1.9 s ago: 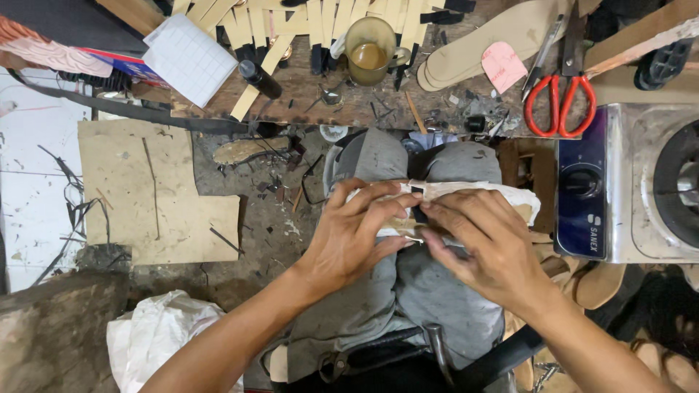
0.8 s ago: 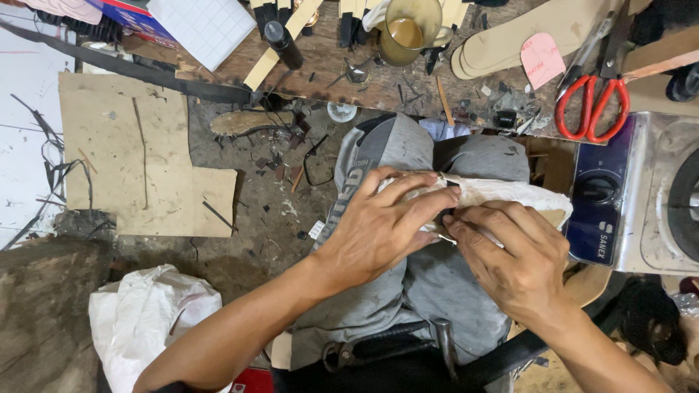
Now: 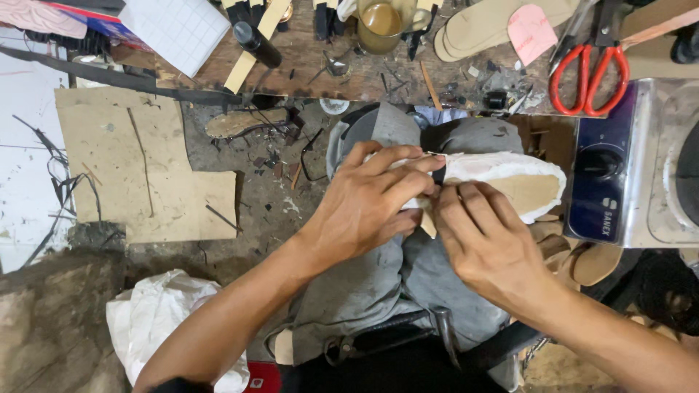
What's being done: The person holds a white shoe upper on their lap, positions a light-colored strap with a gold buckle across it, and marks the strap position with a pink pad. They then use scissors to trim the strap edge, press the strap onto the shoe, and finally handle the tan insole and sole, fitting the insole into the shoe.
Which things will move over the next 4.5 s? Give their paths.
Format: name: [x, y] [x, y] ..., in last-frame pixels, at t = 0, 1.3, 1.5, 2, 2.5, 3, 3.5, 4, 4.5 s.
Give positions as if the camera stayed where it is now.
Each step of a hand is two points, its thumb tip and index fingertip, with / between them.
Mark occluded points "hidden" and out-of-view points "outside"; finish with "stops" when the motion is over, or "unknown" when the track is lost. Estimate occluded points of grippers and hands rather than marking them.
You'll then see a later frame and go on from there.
white lace shoe with buckle strap on a wooden last: [464, 183] [466, 192] [464, 191] [466, 204] [469, 224] [490, 222] [491, 221] [486, 229] [474, 220]
cobbler's hammer with black handle: [486, 355] [486, 355] [486, 355] [486, 355] [477, 373] [520, 301] [510, 262] [477, 244] [462, 230]
left hand: [417, 220]/[425, 191] [429, 232]/[429, 210] [425, 231]/[418, 214] [424, 241]/[416, 222] [423, 245]/[425, 203] [436, 241]/[432, 201] [432, 238]/[432, 198] [429, 229]/[430, 187] [402, 182]/[402, 181]
right hand: [457, 240]/[439, 196] [440, 209]/[450, 198] [439, 208]/[461, 190] [440, 215]/[458, 191] [503, 374]/[496, 326] [490, 322]/[500, 307] [484, 289]/[488, 279] [467, 279]/[477, 265] [456, 284]/[468, 261]

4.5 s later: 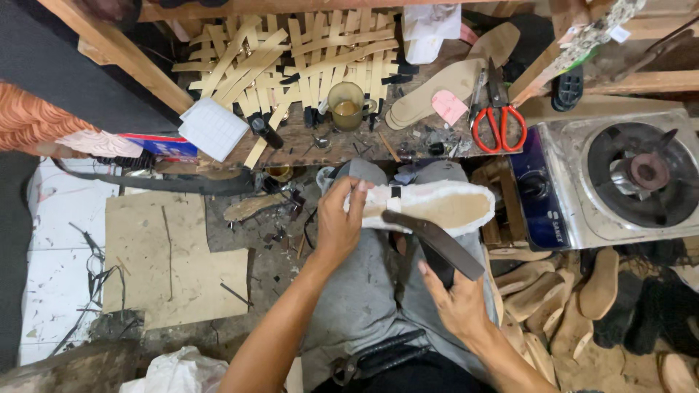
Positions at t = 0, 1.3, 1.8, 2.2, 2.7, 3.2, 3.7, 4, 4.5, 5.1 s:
white lace shoe with buckle strap on a wooden last: [421, 206] [424, 183] [413, 228] [342, 178] [331, 190] [332, 188] [334, 185] [393, 185] [410, 213] [420, 207]
cobbler's hammer with black handle: [437, 247] [477, 363] [477, 363] [477, 363] [477, 363] [477, 363] [477, 363] [477, 363] [477, 363] [460, 315]
red-handled scissors: [497, 109] [516, 129] [521, 199] [460, 245] [407, 232] [405, 221] [409, 223] [493, 145] [501, 111] [504, 115]
left hand: [364, 185]/[366, 188] [392, 207]/[381, 167] [433, 241]/[429, 203] [324, 168]/[317, 151] [295, 183]/[291, 171] [297, 180]/[293, 170] [299, 175]/[291, 164] [399, 194]/[390, 162] [363, 231]/[355, 201] [355, 171]/[361, 174]
right hand: [431, 277]/[438, 259] [502, 154]/[510, 146] [495, 207]/[498, 212] [442, 255]/[460, 261] [393, 258]/[430, 227] [389, 246]/[425, 217] [397, 238]/[430, 228] [480, 159]/[503, 163] [500, 129]/[511, 124] [469, 339]/[471, 310]

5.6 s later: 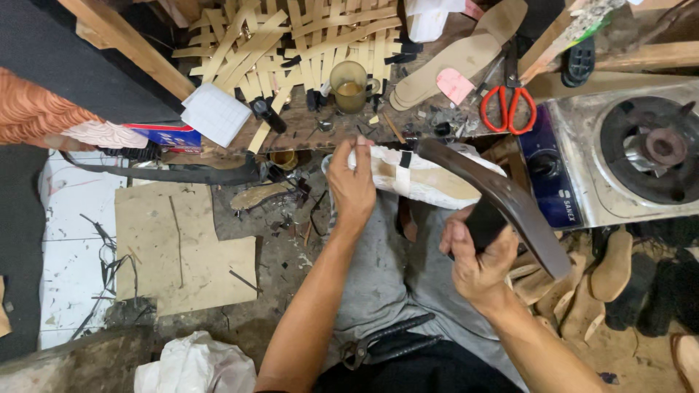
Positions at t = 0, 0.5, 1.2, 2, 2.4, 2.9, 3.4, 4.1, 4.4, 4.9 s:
white lace shoe with buckle strap on a wooden last: [424, 177] [423, 175] [423, 175] [426, 182] [419, 202] [416, 213] [420, 276] [405, 216] [407, 221] [420, 204]
cobbler's hammer with black handle: [489, 214] [459, 201] [476, 223] [446, 237] [500, 361] [543, 363] stops
left hand: [361, 140]/[367, 146] [360, 139]/[366, 145] [359, 137]/[364, 144] [352, 147]/[361, 150] [344, 192]/[352, 166] [341, 187]/[361, 175] [388, 219]/[435, 227] [355, 205]/[405, 192] [356, 199]/[410, 185] [371, 211]/[364, 186]
right hand: [441, 216]/[446, 215] [442, 227]/[455, 205] [437, 218]/[442, 206] [432, 259]/[437, 246] [511, 289]/[520, 279] [454, 247]/[468, 195] [472, 250]/[473, 206] [411, 320]/[464, 229] [421, 323]/[457, 236] [474, 198]/[465, 184]

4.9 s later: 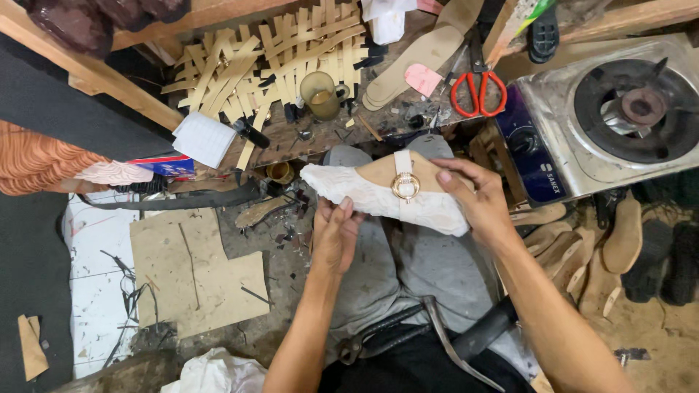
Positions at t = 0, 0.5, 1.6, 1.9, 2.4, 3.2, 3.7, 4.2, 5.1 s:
white lace shoe with buckle strap on a wooden last: [393, 191] [386, 178] [387, 196] [398, 198] [415, 191] [395, 192] [383, 232] [388, 214] [370, 172]
left hand: [346, 203]/[340, 182] [346, 198]/[333, 180] [326, 179]/[350, 154] [348, 191]/[359, 160] [428, 242]/[389, 173] [374, 203]/[412, 189] [355, 224]/[395, 204] [337, 178]/[380, 162] [310, 134]/[361, 116]
right hand: [442, 177]/[434, 166] [469, 136]/[432, 145] [432, 231]/[407, 223] [439, 240]/[414, 232] [450, 247]/[435, 244] [430, 273]/[441, 231] [400, 281]/[400, 218] [408, 270]/[410, 196] [447, 225]/[441, 214]

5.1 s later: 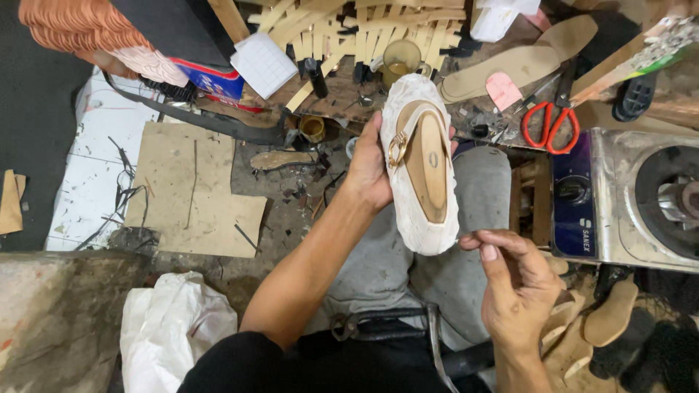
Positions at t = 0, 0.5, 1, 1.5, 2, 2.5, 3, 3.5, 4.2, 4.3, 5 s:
white lace shoe with buckle strap on a wooden last: [422, 166] [432, 160] [428, 158] [475, 166] [449, 180] [432, 184] [441, 174] [475, 175] [449, 186] [453, 182] [442, 220]
left hand: [378, 106]/[437, 107] [392, 102]/[454, 97] [394, 123]/[415, 110] [398, 124]/[434, 114] [387, 123]/[428, 115] [385, 100]/[445, 99] [452, 144]/[440, 109] [432, 161]/[423, 128] [417, 224]/[394, 161] [425, 230]/[413, 151] [436, 243]/[453, 195]
right hand: [488, 248]/[486, 234] [444, 283]/[466, 240] [476, 228]/[451, 203] [502, 240]/[508, 210] [457, 249]/[472, 221] [434, 260]/[467, 230] [466, 231]/[439, 207] [518, 239]/[527, 202] [454, 232]/[485, 193] [455, 227]/[489, 186] [424, 226]/[459, 208]

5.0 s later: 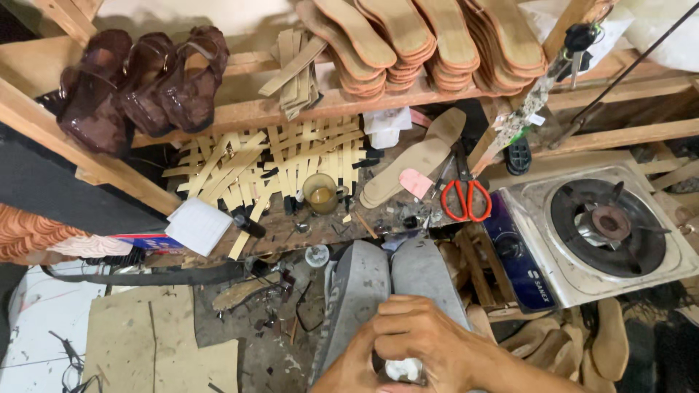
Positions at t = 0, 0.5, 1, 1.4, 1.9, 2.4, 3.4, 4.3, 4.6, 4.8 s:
white lace shoe with buckle strap on a wooden last: [402, 366] [374, 337] [378, 329] [398, 368] [391, 353] [376, 315] [410, 305] [360, 267] [357, 272] [382, 252]
left hand: [408, 383]/[406, 321] [374, 333]/[381, 307] [390, 348]/[386, 299] outside/[391, 319] [388, 385]/[341, 331] [338, 294]/[382, 270] [344, 311]/[370, 274] [309, 282]/[343, 239] [326, 278]/[339, 239] [398, 290]/[359, 235]
right hand: outside/[409, 359] [359, 346]/[381, 322] [366, 335]/[386, 321] outside/[434, 359] outside/[432, 365] outside/[444, 390] [454, 367]/[440, 329] outside [461, 384]/[455, 377] [451, 387]/[447, 378]

